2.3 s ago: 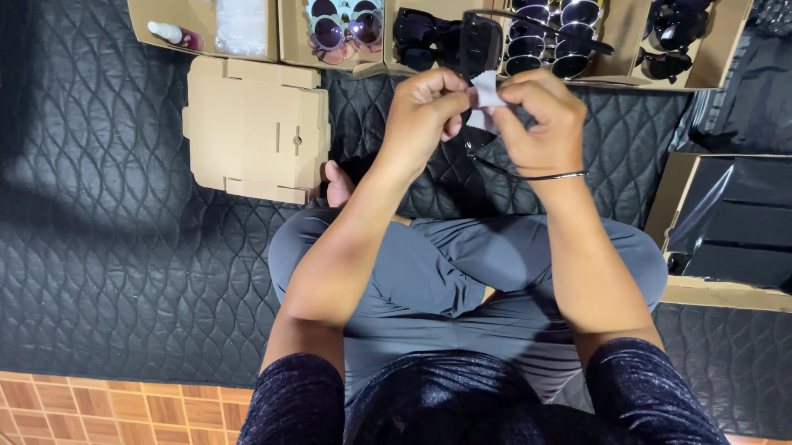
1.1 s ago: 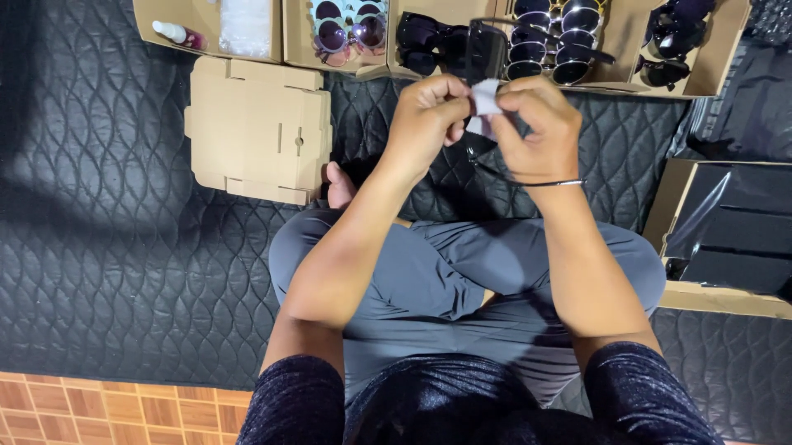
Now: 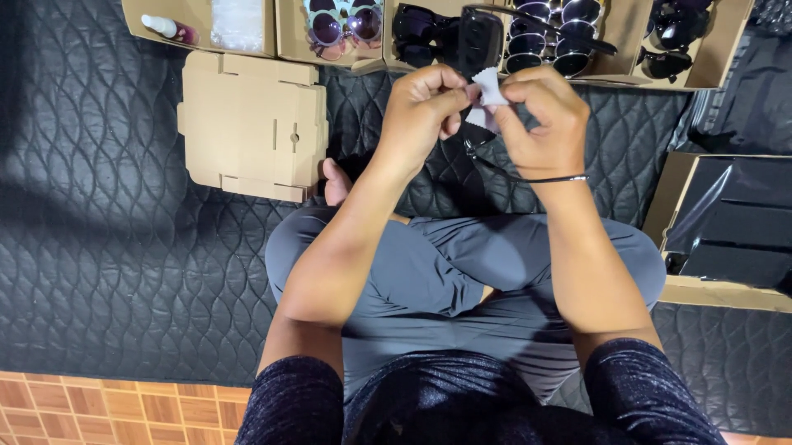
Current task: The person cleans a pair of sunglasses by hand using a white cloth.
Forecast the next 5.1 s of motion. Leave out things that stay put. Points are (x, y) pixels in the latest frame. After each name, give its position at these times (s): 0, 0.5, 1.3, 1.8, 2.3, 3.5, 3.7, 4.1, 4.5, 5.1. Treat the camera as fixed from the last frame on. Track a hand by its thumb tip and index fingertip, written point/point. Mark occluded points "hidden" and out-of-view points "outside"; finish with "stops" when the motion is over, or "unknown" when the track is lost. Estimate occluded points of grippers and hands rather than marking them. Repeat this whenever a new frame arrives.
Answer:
black sunglasses: (475, 77) (474, 77) (474, 78) (464, 73) (477, 78) (488, 131) (489, 131) (486, 133) (477, 116) (475, 113)
white cleaning cloth: (486, 95) (488, 94) (487, 95) (474, 126) (489, 101) (508, 99) (509, 100) (505, 112) (493, 93) (495, 82)
left hand: (476, 90)/(463, 96) (474, 86)/(459, 96) (474, 88)/(458, 97) (454, 67)/(447, 84) (474, 90)/(463, 104) (487, 127)/(487, 132) (487, 127)/(475, 136) (484, 125)/(483, 132) (473, 115)/(481, 120) (478, 114)/(470, 122)
right hand: (496, 93)/(503, 101) (493, 97)/(505, 100) (494, 96)/(505, 102) (472, 116)/(495, 123) (481, 103)/(500, 97) (503, 93)/(509, 87) (506, 97)/(512, 86) (502, 94)/(503, 93) (504, 95)/(509, 88) (490, 103)/(490, 104)

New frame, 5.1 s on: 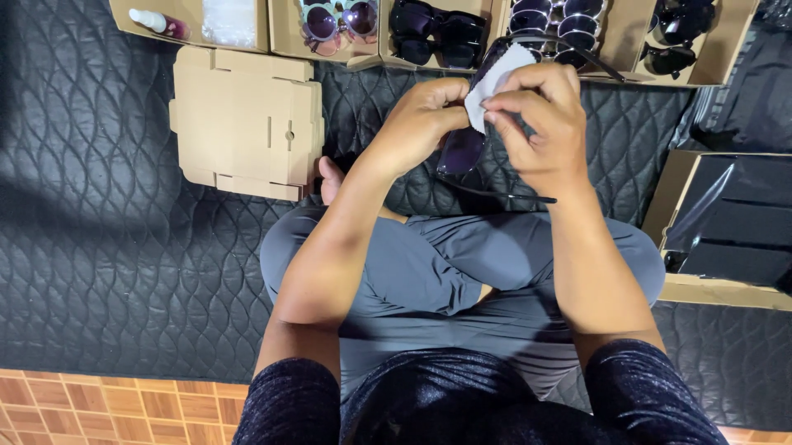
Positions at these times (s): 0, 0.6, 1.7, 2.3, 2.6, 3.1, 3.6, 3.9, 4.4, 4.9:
left hand: (477, 115)/(469, 123) (466, 118)/(464, 125) (473, 111)/(479, 123) (473, 108)/(482, 122) (472, 108)/(476, 121) (464, 106)/(460, 120) (471, 109)/(483, 120) (470, 109)/(478, 121) (464, 113)/(468, 123) (464, 103)/(451, 118)
right hand: (489, 103)/(489, 104) (489, 108)/(482, 118) (494, 112)/(486, 119) (493, 114)/(484, 120) (495, 112)/(486, 119) (501, 103)/(499, 112) (495, 114)/(487, 119) (493, 115)/(484, 119) (495, 115)/(485, 121) (506, 99)/(497, 112)

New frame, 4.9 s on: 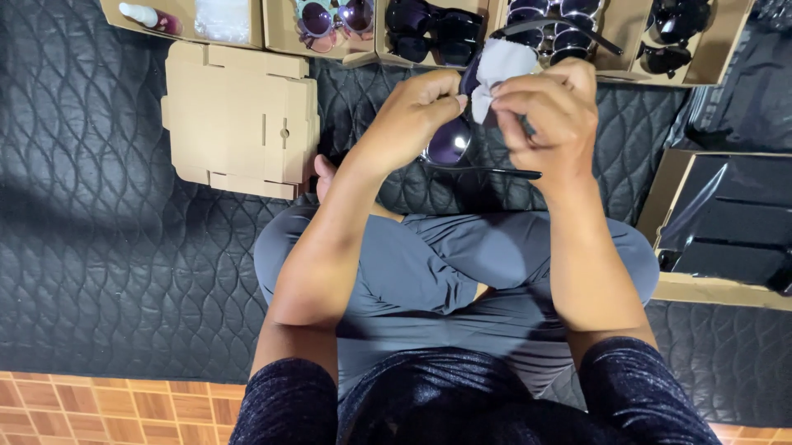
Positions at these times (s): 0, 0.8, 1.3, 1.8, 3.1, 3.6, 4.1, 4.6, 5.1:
black sunglasses: (468, 106) (469, 120) (482, 121) (490, 117) (481, 117) (486, 116) (483, 116) (488, 112) (481, 114)
white cleaning cloth: (500, 70) (490, 74) (503, 80) (515, 72) (506, 88) (513, 74) (504, 100) (523, 70) (506, 87)
left hand: (461, 100)/(448, 115) (470, 105)/(472, 116) (477, 107)/(473, 117) (487, 119)/(462, 129) (473, 111)/(458, 123) (478, 113)/(455, 124) (476, 112)/(455, 124) (481, 113)/(457, 125) (472, 115)/(460, 127)
right hand: (504, 96)/(495, 110) (491, 100)/(481, 109) (510, 87)/(546, 70) (523, 70)/(528, 67) (495, 94)/(511, 60) (508, 75)/(510, 82) (498, 94)/(497, 98) (513, 73)/(514, 63) (498, 89)/(500, 73)

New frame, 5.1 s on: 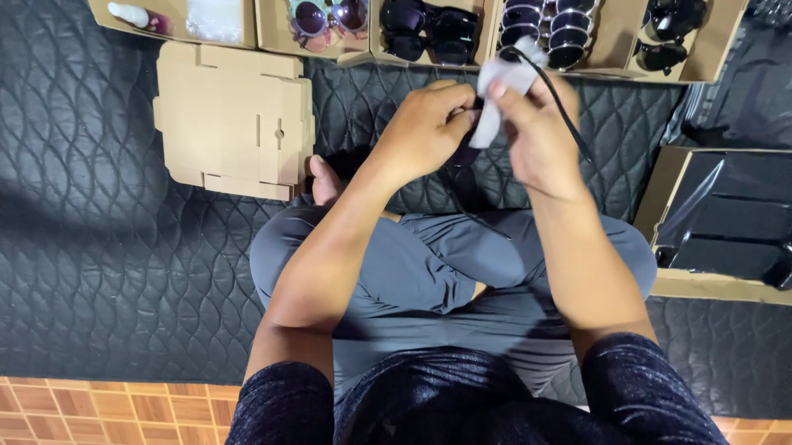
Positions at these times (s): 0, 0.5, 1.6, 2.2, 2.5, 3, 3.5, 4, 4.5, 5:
white cleaning cloth: (502, 87) (515, 85) (497, 92) (497, 104) (498, 99) (505, 88) (497, 100) (501, 93) (504, 94) (499, 99)
right hand: (494, 88)/(496, 72) (510, 84)/(519, 64) (488, 90)/(498, 88) (495, 95)/(502, 85) (498, 93)/(505, 79) (511, 69)/(511, 84) (494, 95)/(503, 81) (502, 75)/(512, 95) (506, 76)/(519, 97) (497, 89)/(498, 91)

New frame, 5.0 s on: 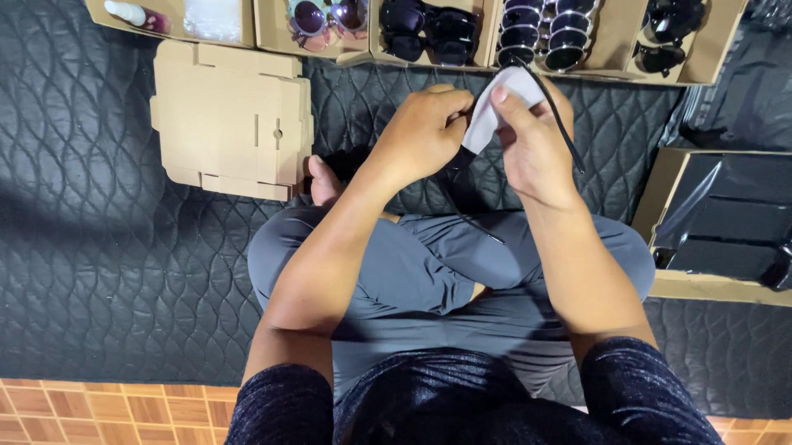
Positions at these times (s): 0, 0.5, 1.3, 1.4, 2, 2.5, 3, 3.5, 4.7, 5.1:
right hand: (495, 90)/(496, 92) (502, 84)/(513, 88) (500, 91)/(505, 93) (504, 81)/(512, 77) (500, 90)/(506, 75) (501, 87)/(508, 76) (490, 96)/(499, 89) (501, 87)/(510, 78) (500, 86)/(511, 84) (497, 86)/(507, 84)

